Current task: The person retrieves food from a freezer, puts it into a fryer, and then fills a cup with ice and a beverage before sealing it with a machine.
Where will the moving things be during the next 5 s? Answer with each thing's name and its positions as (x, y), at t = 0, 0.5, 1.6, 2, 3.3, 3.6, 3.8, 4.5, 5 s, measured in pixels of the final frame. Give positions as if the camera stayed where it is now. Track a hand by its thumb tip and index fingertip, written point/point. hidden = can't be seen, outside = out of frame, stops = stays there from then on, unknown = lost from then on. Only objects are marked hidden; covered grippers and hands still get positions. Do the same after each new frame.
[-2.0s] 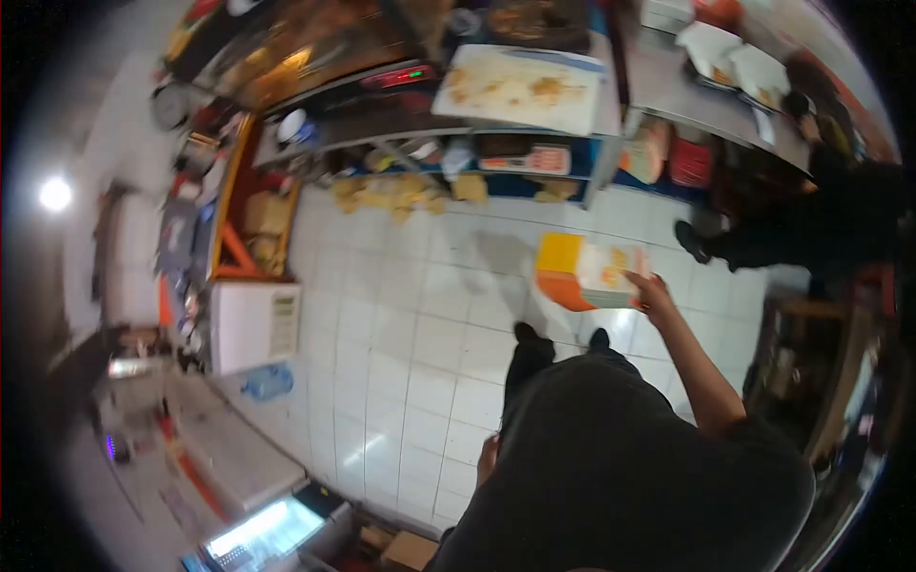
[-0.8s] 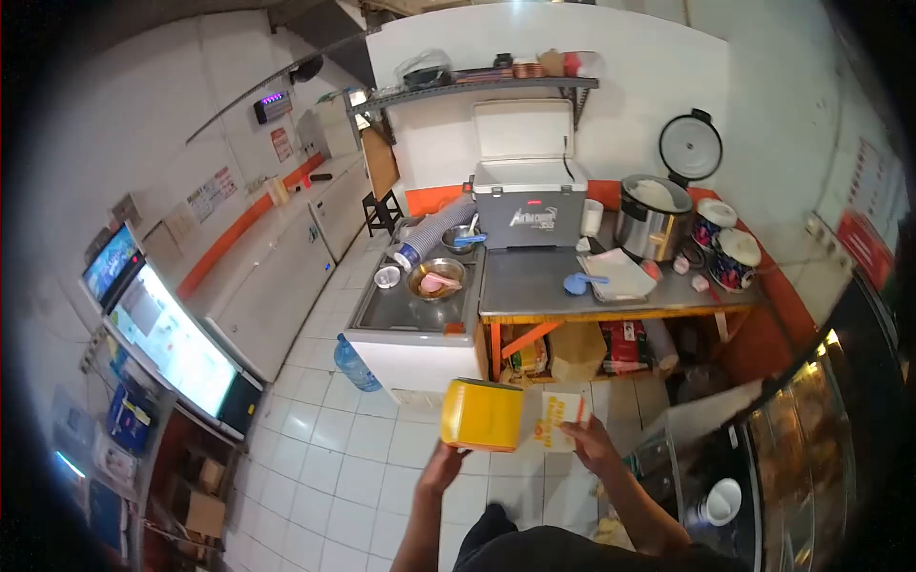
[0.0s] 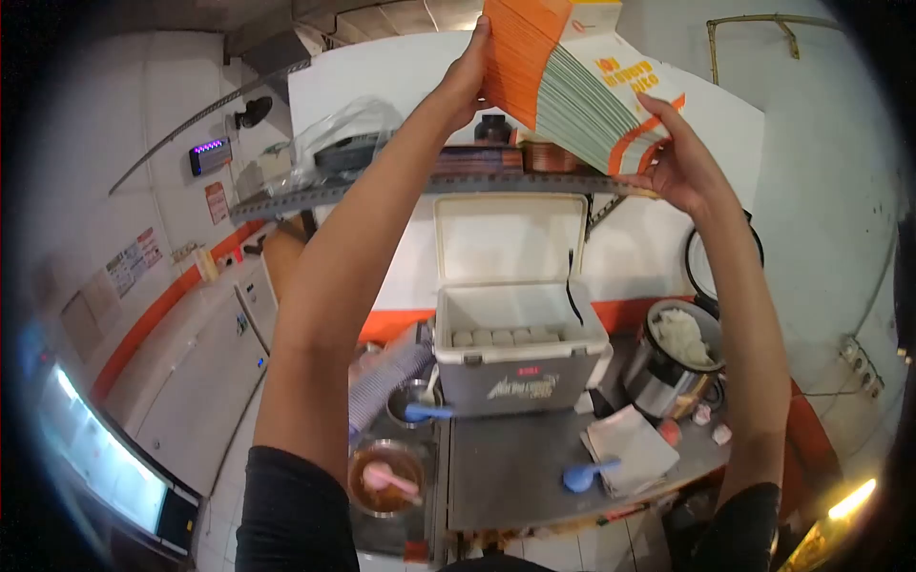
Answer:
stack of orange and yellow paper food boxes: (575, 83) (545, 90) (527, 101) (500, 103) hidden hidden hidden hidden hidden
left hand: (488, 18)/(503, 45) (506, 58)/(508, 80) (509, 88)/(500, 90) (472, 141)/(476, 121) (191, 532)/(194, 518) (181, 532)/(181, 529) (187, 568)/(190, 571) (164, 367)/(169, 368) (177, 254)/(177, 254)
right hand: (647, 97)/(626, 109) (572, 79)/(566, 88) (543, 134)/(562, 123) (539, 146)/(559, 120) (280, 501)/(282, 489) (216, 450)/(219, 440) (159, 428)/(161, 421) (296, 448)/(301, 452) (266, 326)/(269, 325)

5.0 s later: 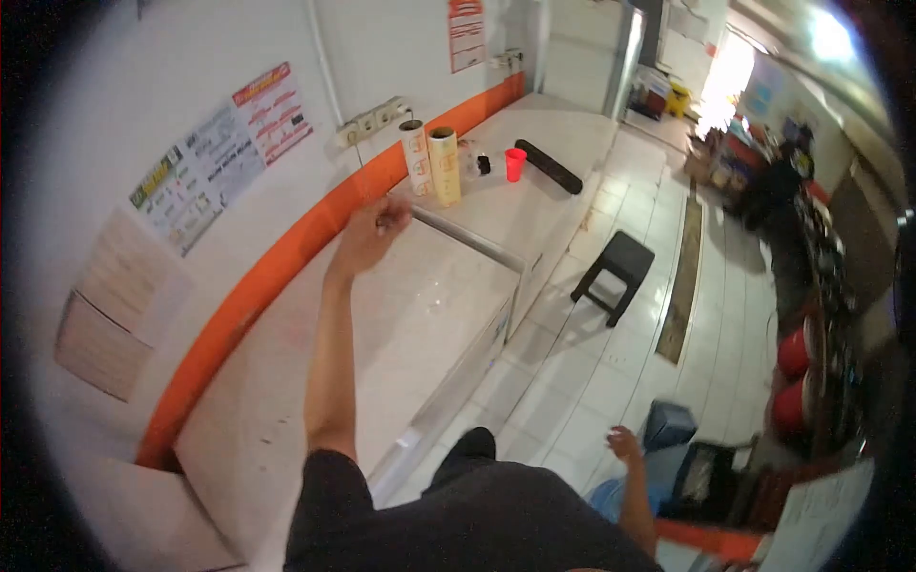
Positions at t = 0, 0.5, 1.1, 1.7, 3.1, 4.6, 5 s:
pair of plastic wrap rolls: (434, 162) (439, 166) (412, 174) (347, 239) stops
red plastic cup: (514, 164) (514, 164) (514, 164) (510, 162) (402, 236) stops
long black roll of bags: (550, 166) (550, 166) (550, 166) (550, 166) (538, 157) (381, 222) (384, 226)
hammer in clear plastic bag: (471, 160) (471, 160) (471, 160) (471, 160) (471, 160) (345, 359) (355, 351)
small black block: (484, 164) (484, 164) (484, 164) (484, 164) (484, 164) (394, 381) (395, 380)
left hand: (410, 214)/(407, 206) (432, 134)/(422, 122) (400, 154)/(405, 152) (331, 213)/(337, 207) (464, 149)/(453, 139) (390, 362)/(366, 366) (392, 366)/(356, 364)
right hand: (605, 436)/(607, 429) (627, 368)/(627, 365) (619, 308)/(617, 307) (505, 162)/(507, 140) (528, 167)/(534, 154) (400, 220)/(392, 204) (421, 213)/(418, 206)

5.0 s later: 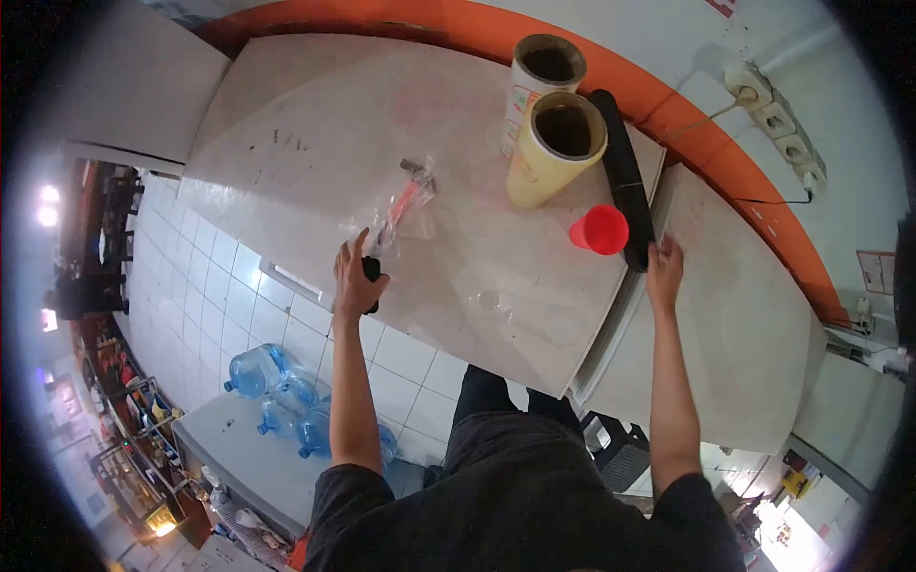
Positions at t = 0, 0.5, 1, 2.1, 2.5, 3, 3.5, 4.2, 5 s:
small black block: (369, 282) (390, 289) (390, 289) (390, 289) (390, 289) (390, 289) (390, 289) hidden hidden
clear plastic cup: (491, 305) (491, 305) (491, 305) (491, 305) (491, 305) (497, 322) (590, 406) (656, 342) (488, 335)
white chest freezer lid: (723, 315) (723, 315) (707, 328) (791, 314) (814, 255) (831, 330) hidden hidden hidden
metal ice scoop: hidden hidden hidden hidden hidden hidden hidden (690, 317) (667, 352)
left hand: (382, 274)/(365, 227) (369, 274)/(331, 255) (398, 336)/(380, 317) (532, 362)/(532, 345) (519, 335)/(495, 303) (534, 335)/(509, 303) (618, 396)/(610, 366) (683, 358)/(683, 329) (526, 352)/(504, 340)
right hand: (650, 243)/(663, 233) (627, 380)/(632, 375) (674, 429)/(654, 417) (843, 408)/(832, 403) unknown

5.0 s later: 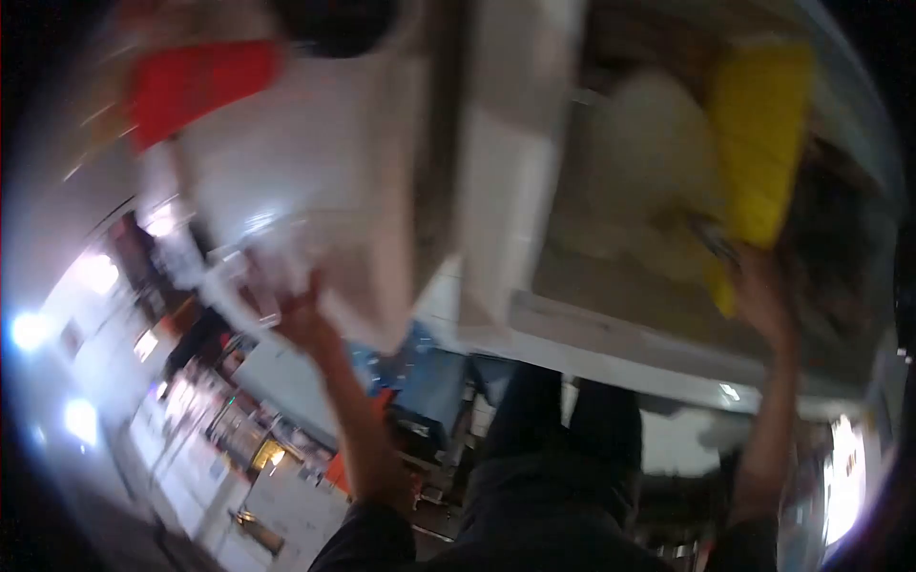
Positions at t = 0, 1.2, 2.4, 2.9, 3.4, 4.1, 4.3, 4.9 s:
metal ice scoop: (711, 239) (684, 184) (645, 216) (652, 220) (650, 211) (630, 216) (651, 215) (645, 217)
clear plastic bag of ice: (644, 172) (647, 195) (637, 205) (619, 230) (612, 244) (620, 241) (626, 238) (621, 227)
left hand: (297, 291)/(267, 278) (635, 259)/(611, 250) (633, 271)/(631, 207) (601, 257)/(628, 203) (589, 265)/(615, 207) (596, 266)/(634, 213) (598, 268)/(639, 213) (597, 290)/(629, 216)
right hand: (730, 258)/(733, 255) (695, 197)/(690, 190) (659, 221)/(658, 217) (667, 224)/(658, 222) (678, 222)/(667, 212) (662, 227)/(651, 215) (679, 233)/(673, 225) (671, 225)/(671, 221)

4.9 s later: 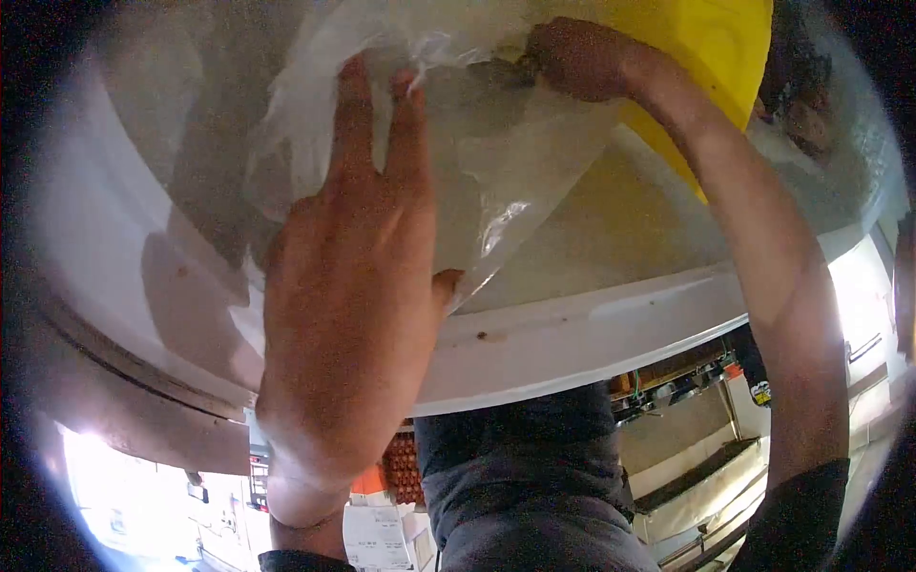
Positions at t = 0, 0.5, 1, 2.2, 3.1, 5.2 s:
metal ice scoop: (501, 70) (422, 88) (374, 86) (437, 63) hidden (385, 57)
clear plastic bag of ice: (422, 114) (369, 103) (361, 101) outside stops
left hand: (429, 273)/(414, 83) (347, 237)/(326, 101) (347, 223)/(348, 94) unknown
right hand: (554, 65)/(551, 59) (469, 74)/(470, 65) (406, 90)/(405, 76) (529, 54)/(512, 34) unknown

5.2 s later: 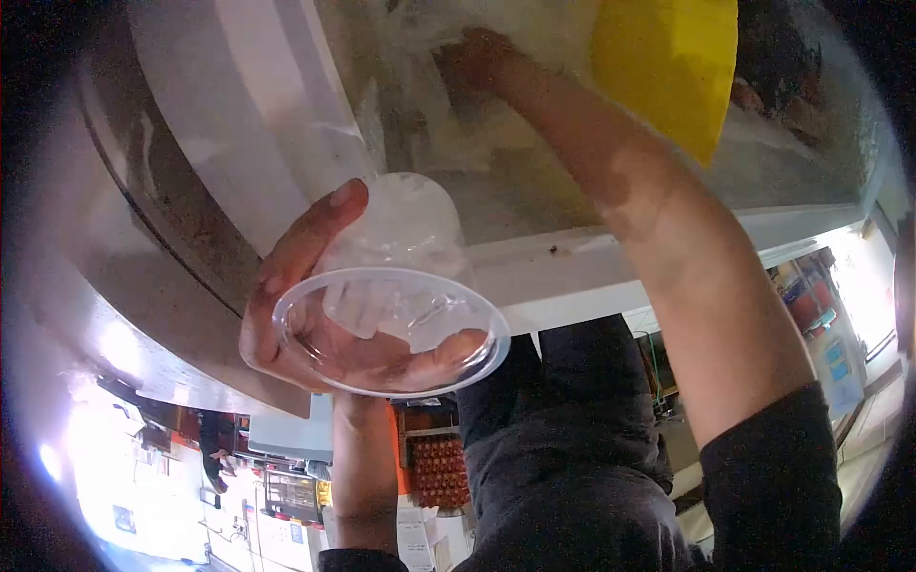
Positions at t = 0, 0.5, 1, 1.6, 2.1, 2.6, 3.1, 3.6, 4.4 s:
clear plastic cup: hidden hidden (418, 279) (575, 58) (593, 74) (285, 461) outside outside (233, 561)
metal ice scoop: (451, 64) (473, 89) (550, 73) (769, 175) (773, 207) (621, 49) hidden hidden hidden
right hand: (450, 59)/(459, 55) (508, 71)/(499, 73) (654, 53)/(628, 38) unknown

